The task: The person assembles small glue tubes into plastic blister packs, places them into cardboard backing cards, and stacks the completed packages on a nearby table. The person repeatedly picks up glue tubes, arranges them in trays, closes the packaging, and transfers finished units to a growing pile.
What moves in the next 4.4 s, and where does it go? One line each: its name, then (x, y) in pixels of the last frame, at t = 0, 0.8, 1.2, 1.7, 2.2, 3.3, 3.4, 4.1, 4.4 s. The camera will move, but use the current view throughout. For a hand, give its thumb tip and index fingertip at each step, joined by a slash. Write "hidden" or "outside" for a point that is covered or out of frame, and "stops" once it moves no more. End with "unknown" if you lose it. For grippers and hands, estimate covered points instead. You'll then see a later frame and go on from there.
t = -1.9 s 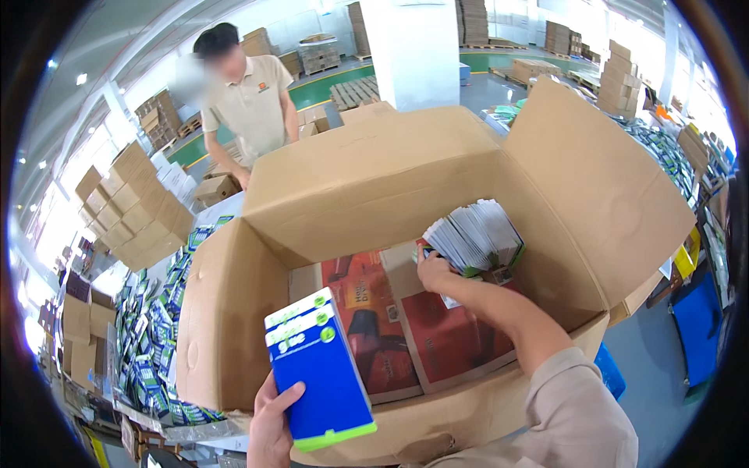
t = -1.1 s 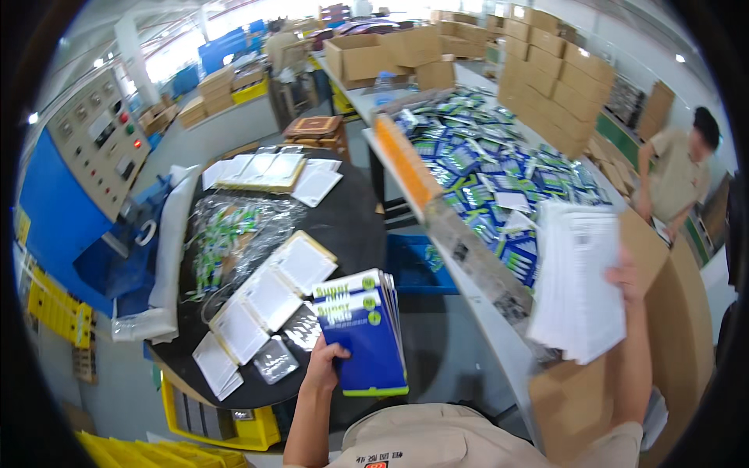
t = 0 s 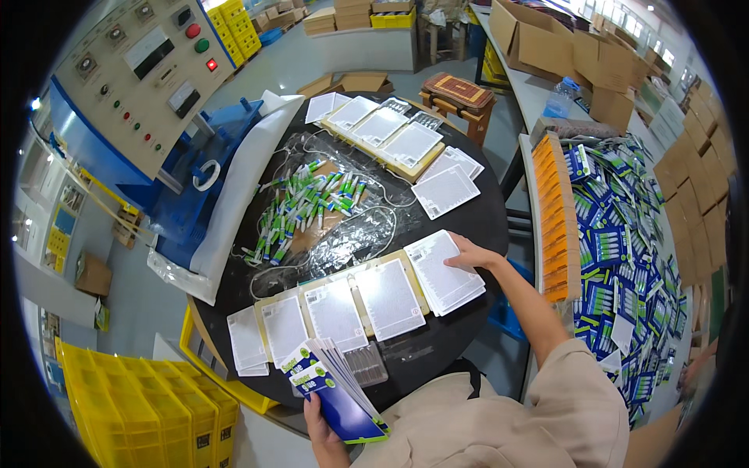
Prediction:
stack of blue and white backing cards: (336, 393) (306, 394) (279, 402) (176, 402) (167, 391) (182, 359) (182, 359) (182, 359) hidden
stack of white-backed cards: (445, 271) (436, 260) (400, 270) stops
round black turntable: (351, 240) (351, 240) (351, 240) (351, 240) (351, 240) (351, 240) (351, 240) (334, 228) (304, 242)
left hand: (309, 393)/(315, 380) (318, 373)/(323, 361) (332, 373)/(325, 361) (266, 396)/(247, 384) (240, 373)/(238, 362) (218, 369)/(225, 365) (234, 395)/(242, 391) (308, 421)/(321, 415) (310, 414)/(327, 405)
right hand: (444, 266)/(440, 233) (441, 251)/(455, 226) (351, 356)/(338, 329) (266, 388)/(246, 374) (272, 401)/(254, 401) (534, 258)/(539, 253) (532, 258)/(526, 266) (455, 349)/(453, 351) (387, 397)/(377, 396)

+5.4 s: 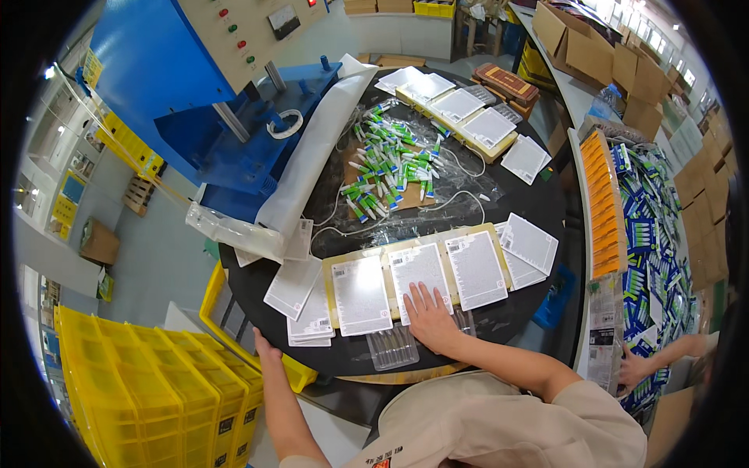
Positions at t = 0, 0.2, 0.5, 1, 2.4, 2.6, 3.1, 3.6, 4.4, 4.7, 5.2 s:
sealed glue blister pack: (419, 278) (419, 282) (480, 229) hidden hidden hidden hidden hidden hidden hidden hidden
clear plastic blister tray: (392, 346) (392, 346) (392, 346) (392, 346) (381, 342) (394, 339) (399, 331) (389, 351) (360, 286) stops
clear plastic blister tray: (459, 324) (459, 324) (459, 324) (459, 324) (459, 324) (448, 330) (449, 329) (445, 341) (415, 278) stops
clear plastic blister tray: hidden hidden hidden hidden hidden hidden hidden hidden (417, 280) (417, 279) (450, 263)
left hand: (253, 325)/(266, 318) (261, 334)/(270, 333) (381, 336)/(368, 305) (366, 328)/(366, 303) (389, 369)/(387, 362) (399, 361)/(395, 360) (404, 353)/(402, 351) (391, 375)/(393, 363) (370, 309)/(367, 304) (393, 321)/(388, 314) (421, 328)/(418, 306)
right hand: (413, 324)/(408, 294) (409, 326)/(405, 298) (478, 273)/(458, 254) (454, 311)/(450, 296) (538, 335)/(540, 327) (456, 358)/(456, 344) (462, 340)/(459, 338) (480, 341)/(479, 341) (423, 299)/(424, 293) (424, 306)/(420, 296) (453, 262)/(452, 261)

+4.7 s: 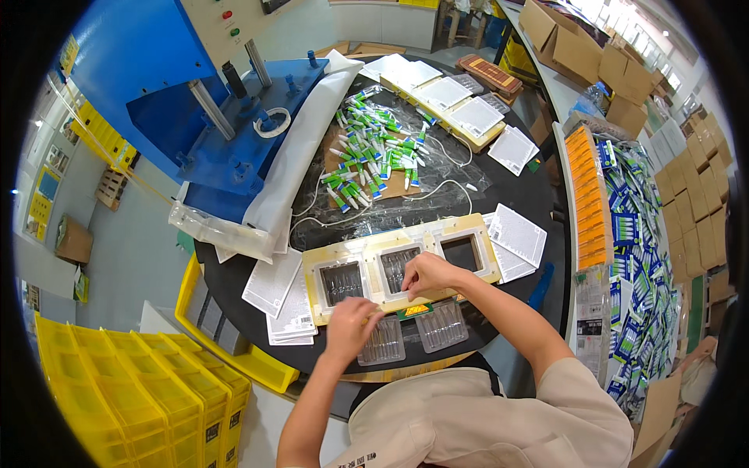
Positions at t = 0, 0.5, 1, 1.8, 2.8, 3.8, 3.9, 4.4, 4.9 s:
clear plastic blister tray: (403, 271) (439, 256) (457, 259) (462, 255) stops
green and white glue tube: hidden hidden hidden (318, 221) (328, 282) stops
green and white glue tube: hidden hidden hidden (372, 207) (338, 283) stops
green and white glue tube: hidden hidden hidden (328, 197) (328, 197) (348, 216) (351, 226) (344, 282) (343, 280)
left hand: (380, 316)/(375, 308) (408, 322)/(405, 300) (424, 316)/(410, 288) (321, 230)/(320, 215) (340, 307)/(338, 290) (322, 202)/(326, 190) (323, 205)/(328, 195) (319, 285)/(322, 275) (348, 187)/(346, 182)
right hand: (411, 299)/(405, 289) (443, 254)/(442, 252) (462, 281)/(463, 275) (387, 217)/(383, 208) (350, 295)/(347, 284) (356, 222)/(357, 215) (362, 237)/(363, 230) (345, 298)/(346, 285) (368, 206)/(369, 201)

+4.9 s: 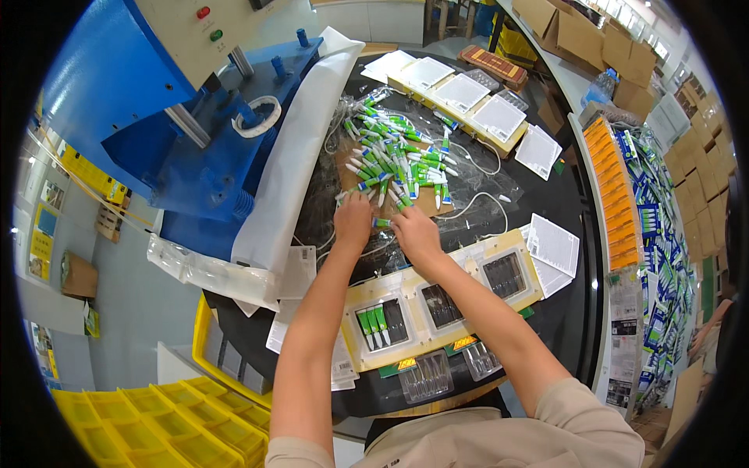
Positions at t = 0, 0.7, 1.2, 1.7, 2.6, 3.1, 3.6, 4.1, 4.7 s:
green and white glue tube: (384, 222) (394, 313) (393, 314) (396, 317) (387, 315) (390, 322) stops
green and white glue tube: hidden hidden hidden hidden hidden hidden (410, 208) (440, 303) (425, 302)
green and white glue tube: hidden hidden hidden hidden hidden hidden hidden (365, 210) (354, 228)
left hand: (369, 209)/(365, 203) (392, 343)/(398, 329) (399, 339)/(404, 327) (405, 341)/(394, 326) (397, 347)/(384, 324) (398, 349)/(384, 321) (367, 249)/(364, 232) (378, 219)/(381, 213) (359, 243)/(351, 236)
right hand: (395, 229)/(396, 223) (415, 282)/(408, 275) (411, 290)/(408, 285) (431, 233)/(424, 227) (403, 332)/(391, 317) (407, 326)/(400, 312) (409, 201)/(418, 200) (445, 313)/(446, 302) (437, 222)/(440, 219)

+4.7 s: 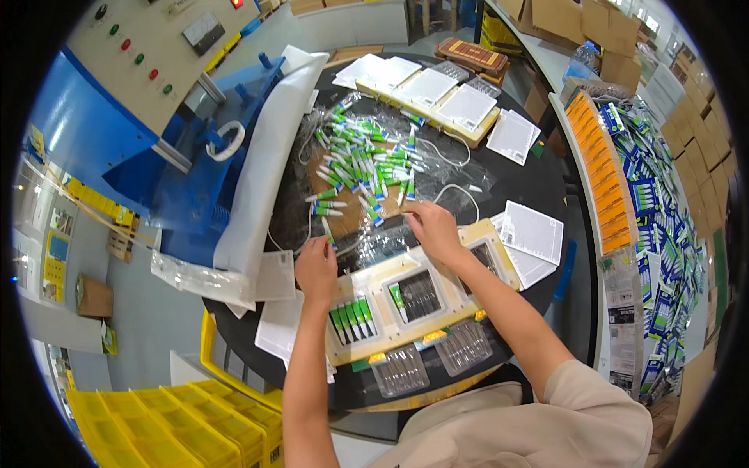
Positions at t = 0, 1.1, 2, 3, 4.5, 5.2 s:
green and white glue tube: (328, 232) (411, 294) (414, 299) (405, 292) stops
green and white glue tube: (403, 194) (432, 286) (436, 287) (411, 289) stops
green and white glue tube: (411, 187) (411, 187) (411, 187) (411, 187) (417, 194) (467, 273)
left hand: (332, 245)/(325, 239) (417, 319)/(420, 305) (426, 329)/(430, 316) (418, 327)/(413, 301) (437, 313)/(442, 298) (443, 318)/(441, 294)
right hand: (404, 219)/(408, 216) (439, 294)/(438, 284) (442, 295)/(442, 284) (401, 246)/(405, 241) (405, 181)/(418, 183) (476, 283)/(477, 272)

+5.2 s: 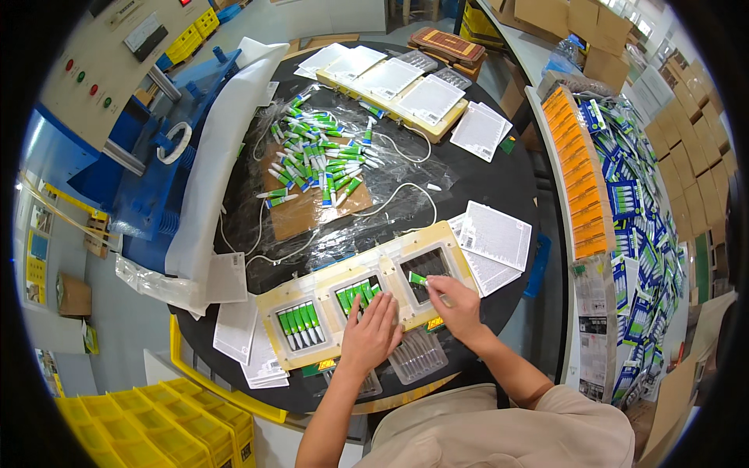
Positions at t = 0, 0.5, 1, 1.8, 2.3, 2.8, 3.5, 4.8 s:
green and white glue tube: (348, 192) (348, 192) (349, 196) (421, 275) stops
green and white glue tube: hidden hidden hidden hidden (341, 186) (435, 267) (424, 271) (420, 268)
green and white glue tube: hidden hidden hidden hidden (328, 187) (359, 248) (381, 301) (434, 268)
green and white glue tube: hidden hidden hidden hidden hidden (338, 204) (338, 204) (490, 273)
left hand: (396, 324)/(393, 300) (396, 331)/(383, 295) (397, 346)/(386, 307) (364, 306)/(355, 279) (335, 195)/(325, 191) (357, 259)/(353, 242) (382, 310)/(377, 301) (440, 288)/(443, 276)
right hand: (431, 289)/(432, 278) (417, 286)/(418, 278) (357, 200)/(355, 195) (432, 283)/(425, 275) (353, 191)/(352, 183) (442, 279)/(441, 269) (429, 287)/(429, 275) (488, 280)/(486, 270)

